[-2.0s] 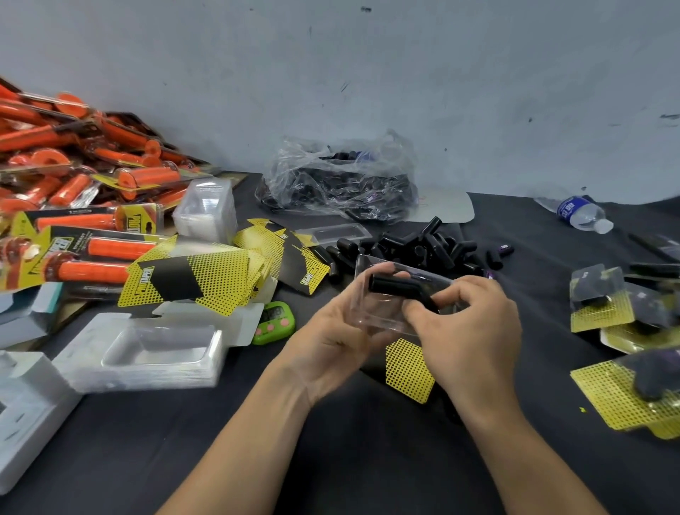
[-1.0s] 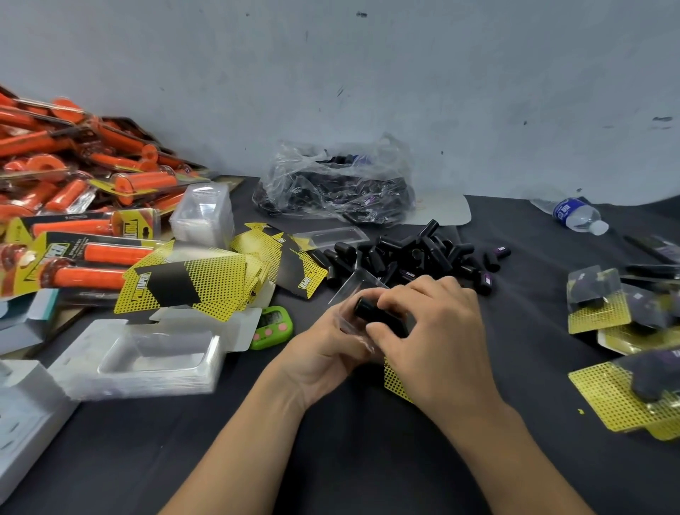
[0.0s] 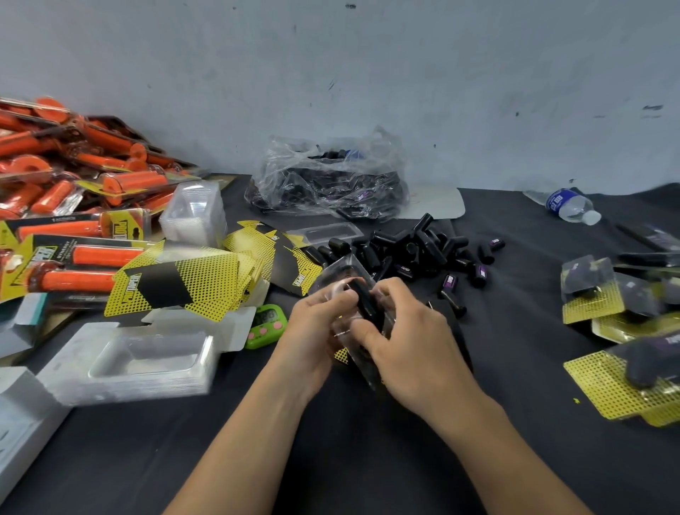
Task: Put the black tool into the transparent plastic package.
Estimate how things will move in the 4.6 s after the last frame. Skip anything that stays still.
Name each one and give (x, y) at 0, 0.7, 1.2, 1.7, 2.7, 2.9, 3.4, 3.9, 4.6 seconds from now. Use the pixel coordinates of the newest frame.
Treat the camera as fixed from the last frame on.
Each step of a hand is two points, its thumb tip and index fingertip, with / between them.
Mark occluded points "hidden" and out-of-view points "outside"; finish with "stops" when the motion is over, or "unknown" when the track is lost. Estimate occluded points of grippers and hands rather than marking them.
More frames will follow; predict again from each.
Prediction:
black angled tool: (368, 305) (340, 311) (314, 294) (303, 274) (328, 288) (345, 277) (360, 286) (355, 288) (358, 296)
transparent plastic blister package: (356, 313) (336, 322) (312, 308) (291, 274) (314, 284) (346, 279) (354, 287) (352, 287) (353, 293)
white-backed yellow card: (343, 355) (344, 349) (345, 346) (340, 349) (356, 382) (375, 379) stops
left hand: (361, 299)/(370, 286) (339, 300)/(348, 281) (304, 287)/(313, 262) (310, 283)/(310, 266) (326, 288)/(327, 266) (338, 286)/(338, 272) (328, 294)/(334, 295) (329, 301)/(333, 309) (326, 315)/(335, 332)
right hand: (352, 319)/(372, 305) (361, 316)/(361, 329) (360, 366)/(374, 345) (370, 338)/(385, 352) (351, 351)/(347, 353) (370, 331)/(369, 340) (378, 331)/(380, 348) (383, 333)/(390, 351) (393, 330)/(389, 347)

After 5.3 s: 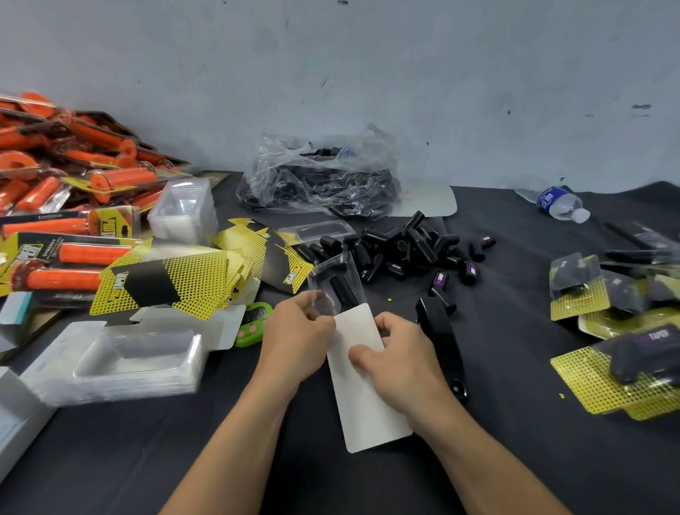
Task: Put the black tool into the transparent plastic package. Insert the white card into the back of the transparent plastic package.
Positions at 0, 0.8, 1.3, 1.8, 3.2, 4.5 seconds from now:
black angled tool: (341, 290) (345, 274) (347, 281) (356, 278) (351, 278) hidden
transparent plastic blister package: (339, 287) (345, 273) (347, 279) (359, 276) (350, 274) (333, 312)
white-backed yellow card: (364, 378) (356, 367) (362, 367) (362, 359) (362, 359) (333, 314)
left hand: (323, 317)/(323, 288) (325, 289)/(328, 290) (323, 302)/(325, 294) (334, 306)/(332, 293) (334, 322)/(330, 295) (307, 278)/(306, 265)
right hand: (354, 350)/(360, 342) (358, 335)/(347, 341) (353, 349)/(353, 350) (362, 339)/(351, 338) (366, 335)/(363, 349) (345, 343)/(341, 359)

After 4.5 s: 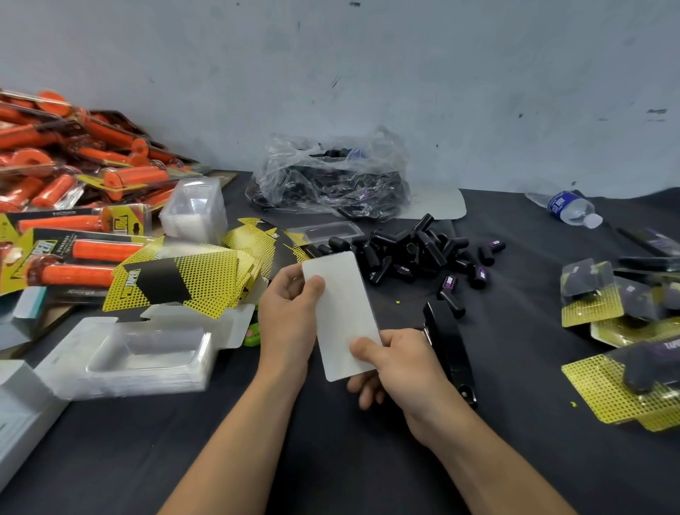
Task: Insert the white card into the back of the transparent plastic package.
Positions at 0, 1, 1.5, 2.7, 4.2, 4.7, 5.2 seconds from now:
black angled tool: hidden (363, 299) (327, 298) (316, 298) (312, 288) (319, 286) (333, 291)
transparent plastic blister package: (342, 313) (360, 298) (333, 306) (325, 303) (320, 286) (331, 280) (344, 284)
white-backed yellow card: (342, 315) (354, 300) (329, 311) (324, 306) (319, 288) (330, 282) (344, 286)
black stapler: (452, 350) (452, 350) (452, 350) (452, 350) (404, 344) (382, 357) (379, 358)
left hand: (316, 279)/(316, 266) (347, 281)/(355, 278) (346, 308)/(350, 268) (328, 282)/(344, 276) (315, 274)/(317, 267) (322, 271)/(326, 258) (338, 281)/(347, 265)
right hand: (353, 344)/(349, 360) (362, 356)/(378, 364) (339, 333)/(373, 329) (364, 319)/(374, 317) (377, 352)/(412, 297) (367, 398)/(375, 325) (360, 387)/(371, 324)

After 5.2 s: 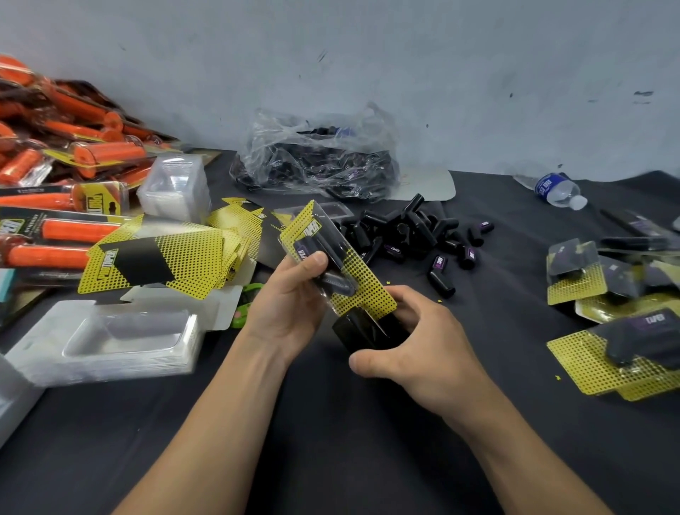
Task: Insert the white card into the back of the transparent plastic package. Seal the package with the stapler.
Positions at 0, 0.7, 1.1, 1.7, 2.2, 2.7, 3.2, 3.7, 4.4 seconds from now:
black angled tool: (324, 271) (329, 270) (331, 271) (319, 287) (360, 272) (370, 246) (325, 302) (326, 291) (386, 259)
transparent plastic blister package: (336, 263) (339, 265) (342, 269) (330, 290) (363, 277) (381, 247) (335, 305) (337, 292) (393, 262)
white-backed yellow card: (336, 265) (339, 267) (343, 271) (329, 293) (363, 280) (381, 249) (335, 307) (338, 294) (393, 264)
black stapler: (374, 336) (376, 339) (384, 354) (417, 340) (432, 313) stops
left hand: (329, 260)/(338, 244) (333, 258)/(345, 243) (334, 257)/(348, 245) (336, 269)/(333, 261) (345, 253)/(369, 261) (362, 287)/(360, 288) (312, 244)/(333, 252) (297, 244)/(329, 258) (374, 316)/(372, 292)
right hand: (352, 365)/(363, 303) (353, 356)/(365, 303) (356, 355)/(365, 309) (407, 292)/(415, 268) (367, 315)/(358, 296) (392, 290)/(392, 286) (365, 340)/(354, 309) (366, 321)/(352, 335) (386, 323)/(385, 293)

